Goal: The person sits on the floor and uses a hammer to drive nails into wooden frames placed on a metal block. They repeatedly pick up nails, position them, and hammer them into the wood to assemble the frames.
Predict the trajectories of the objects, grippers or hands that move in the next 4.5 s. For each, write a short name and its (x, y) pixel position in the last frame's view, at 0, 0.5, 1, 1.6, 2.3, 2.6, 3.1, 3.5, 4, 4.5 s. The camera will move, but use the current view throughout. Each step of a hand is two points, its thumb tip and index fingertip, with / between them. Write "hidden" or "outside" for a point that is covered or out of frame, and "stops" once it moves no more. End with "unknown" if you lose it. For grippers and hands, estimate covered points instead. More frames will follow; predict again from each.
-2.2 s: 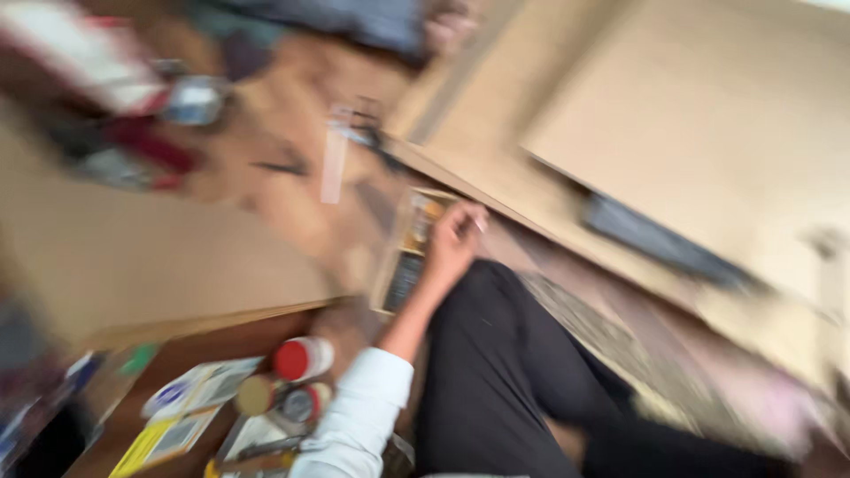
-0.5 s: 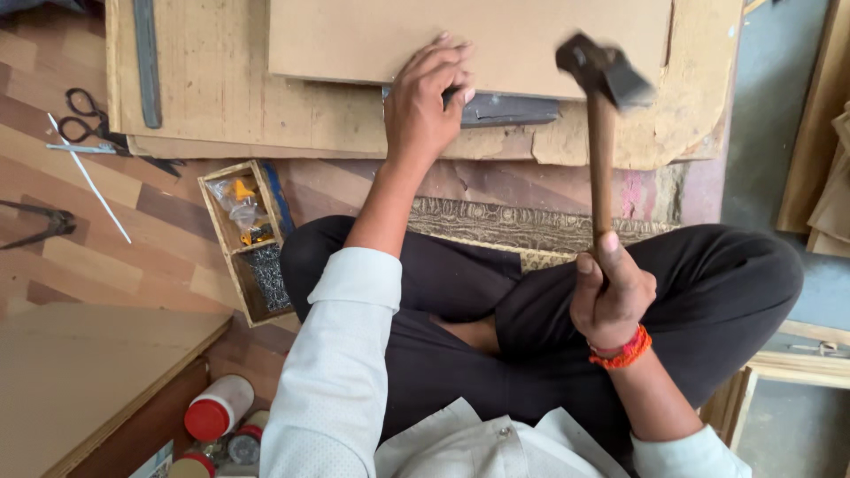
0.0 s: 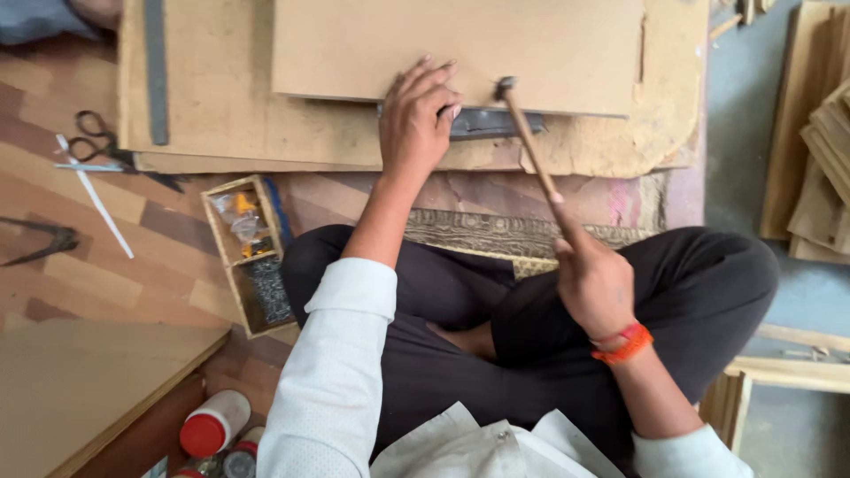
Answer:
wooden-handled hammer: (535, 159) (638, 164) (567, 165) (549, 160) (540, 160) (543, 160) (539, 157) (518, 146) (563, 134) (528, 160)
tan fibreboard panel: (458, 27) (446, 28) (412, 37) (417, 38) (417, 38) (417, 38) (411, 32) (407, 34) (402, 34) (406, 21)
left hand: (455, 106)/(456, 104) (281, 290)/(272, 281) (273, 286)/(271, 284) (274, 259)/(271, 252) (257, 280)/(254, 279) (256, 253)/(254, 252) (478, 90)/(469, 86) (482, 98)/(471, 87) (460, 101)/(454, 93) (462, 104)/(462, 89)
right hand: (560, 244)/(560, 201) (641, 247)/(652, 199) (581, 254)/(590, 209) (565, 244)/(574, 200) (560, 244)/(566, 200) (561, 245)/(568, 200) (559, 241)/(566, 199) (551, 237)/(553, 198) (569, 239)/(579, 201) (548, 248)/(549, 210)

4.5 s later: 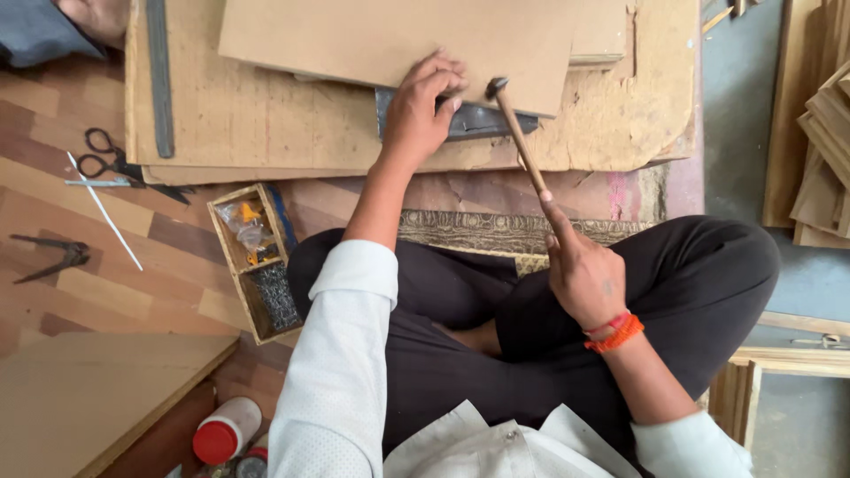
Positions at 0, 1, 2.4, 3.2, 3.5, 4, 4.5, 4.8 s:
wooden-handled hammer: (526, 154) (589, 272) (504, 299) (495, 318) stops
tan fibreboard panel: (401, 24) (398, 46) outside outside (366, 124) (391, 116) (358, 23) (367, 4)
left hand: (459, 103)/(459, 88) (514, 229)/(500, 231) (338, 68)/(341, 70) outside unknown
right hand: (550, 242)/(549, 203) (622, 349)/(628, 324) (521, 333)/(509, 302) (808, 173)/outside (595, 234)/(615, 191) (548, 166)/(571, 118) (505, 158)/(501, 132) (497, 150)/(499, 123)

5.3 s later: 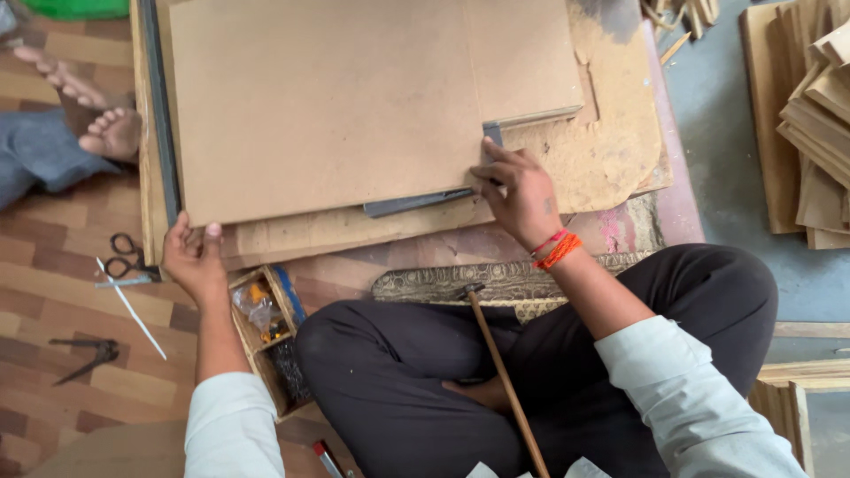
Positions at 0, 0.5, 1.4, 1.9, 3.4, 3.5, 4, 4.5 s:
wooden-handled hammer: (502, 370) (502, 370) (502, 370) (502, 370) (521, 192) (565, 179) (514, 204) (516, 198)
tan fibreboard panel: (325, 86) (329, 114) (320, 115) (324, 124) (313, 139) (318, 144) (314, 141) (315, 132)
left hand: (215, 222)/(183, 209) (275, 348)/(278, 347) (276, 352)/(274, 350) (461, 170)/(457, 167) (452, 162)/(450, 160) (451, 158)/(453, 148) (435, 161)/(446, 146) (368, 174)/(376, 141)
right hand: (478, 185)/(474, 168) (481, 176)/(482, 170) (485, 179)/(473, 170) (498, 208)/(478, 173) (562, 286)/(558, 249) (567, 283)/(574, 253) (563, 289)/(552, 252) (554, 287)/(543, 241)

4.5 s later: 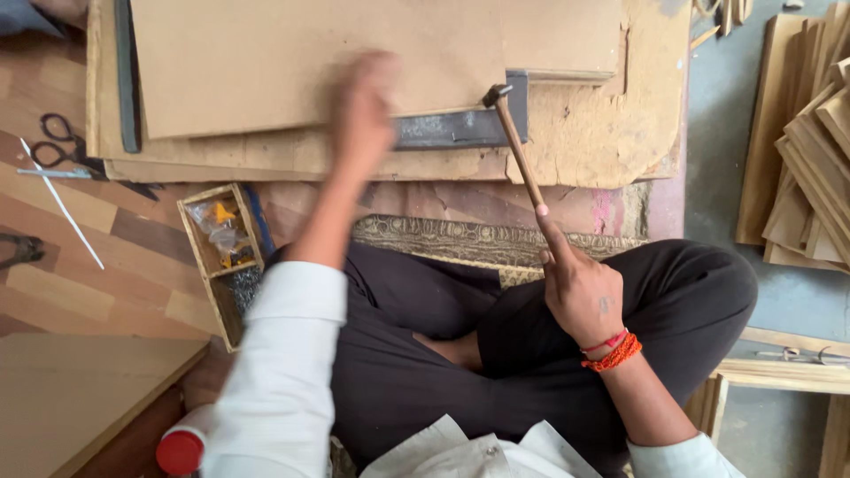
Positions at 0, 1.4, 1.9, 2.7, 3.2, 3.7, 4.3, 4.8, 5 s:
wooden-handled hammer: (521, 159) (490, 185) (482, 189) (440, 165) (438, 171) (444, 168) (624, 139) (689, 123) (713, 106)
tan fibreboard panel: (319, 37) outside outside (516, 23) (517, 24) (511, 27) (507, 26) (507, 26) (516, 37)
left hand: (370, 101)/(386, 64) (247, 277)/(247, 279) (246, 295)/(242, 297) (385, 122)/(378, 116) (363, 121)/(363, 89) (361, 126)/(358, 88) (261, 299)/(258, 294) (239, 292)/(235, 293) (267, 223)/(268, 204)
right hand: (545, 255)/(546, 206) (517, 266)/(520, 223) (505, 263)/(510, 224) (484, 251)/(479, 214) (486, 252)/(479, 219) (478, 256)/(469, 221) (628, 224)/(642, 189) (682, 202)/(704, 168) (693, 192)/(717, 154)

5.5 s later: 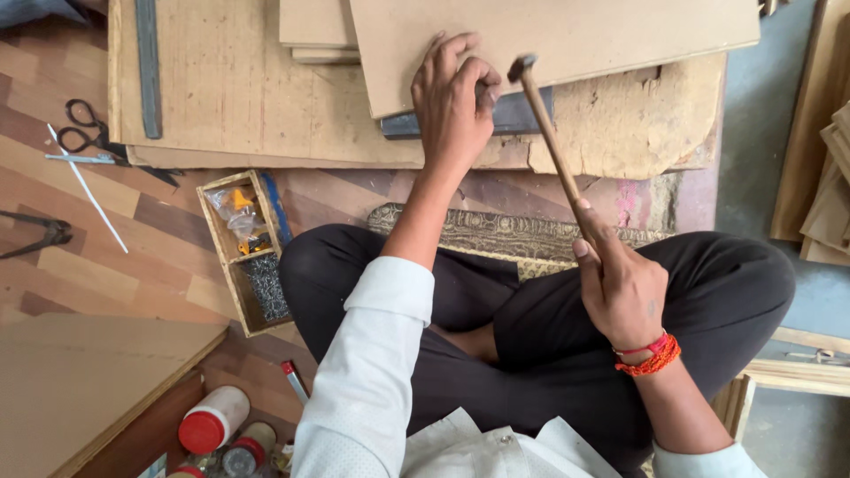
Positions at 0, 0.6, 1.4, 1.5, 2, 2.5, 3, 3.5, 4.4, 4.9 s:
wooden-handled hammer: (552, 143) (553, 141) (536, 162) (545, 165) (565, 174) (538, 189) (540, 185) (542, 174) (543, 136) (526, 151)
tan fibreboard panel: (551, 24) (546, 11) (541, 14) (532, 7) (464, 38) (464, 38) (464, 38) (464, 38) (462, 27) (457, 35)
left hand: (492, 87)/(486, 83) (491, 94)/(481, 85) (470, 101)/(472, 92) (461, 95)/(465, 91) (263, 254)/(263, 254) (275, 289)/(270, 286) (265, 277)/(260, 276) (445, 96)/(453, 87) (479, 95)/(471, 84) (458, 89)/(457, 91)
right hand: (579, 242)/(585, 204) (586, 249)/(595, 211) (568, 255)/(572, 216) (567, 258)/(574, 219) (578, 271)/(592, 229) (560, 278)/(570, 237) (560, 272)/(570, 231) (558, 267)/(571, 225) (570, 252)/(582, 216) (566, 251)/(569, 220)

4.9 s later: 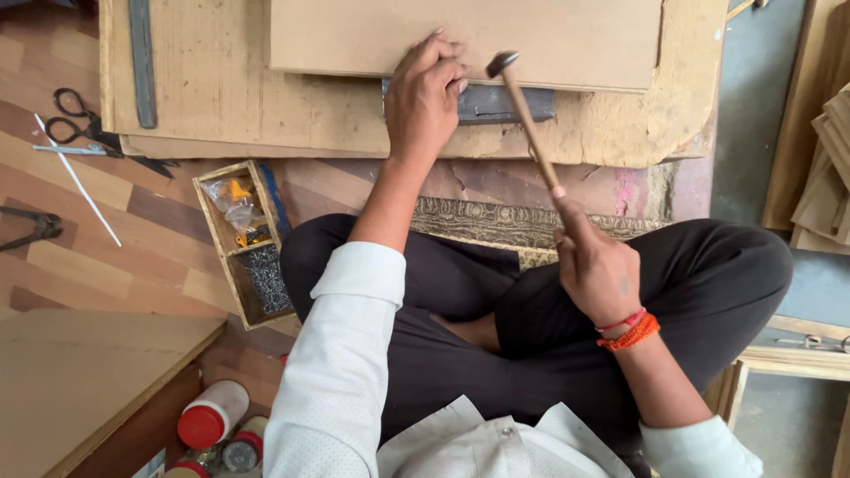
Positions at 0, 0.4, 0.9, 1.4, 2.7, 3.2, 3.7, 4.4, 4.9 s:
wooden-handled hammer: (533, 137) (573, 153) (646, 145) (588, 146) (551, 125) (515, 137) (609, 155) (610, 161) (557, 173)
tan fibreboard panel: (465, 20) (463, 21) (430, 28) (417, 31) (390, 8) (389, 20) outside outside (488, 5)
left hand: (463, 76)/(463, 78) (459, 97)/(460, 74) (271, 255)/(272, 255) (273, 279)/(271, 277) (445, 66)/(456, 41) (439, 68)/(451, 38) (541, 89)/(508, 27) (384, 153)/(396, 133) (325, 164)/(316, 131)
right hand: (571, 237)/(575, 206) (591, 242)/(598, 202) (654, 233)/(668, 188) (602, 244)/(617, 202) (570, 230)/(587, 194) (554, 238)/(561, 205) (598, 265)/(626, 225) (598, 264)/(626, 223) (571, 266)/(585, 223)

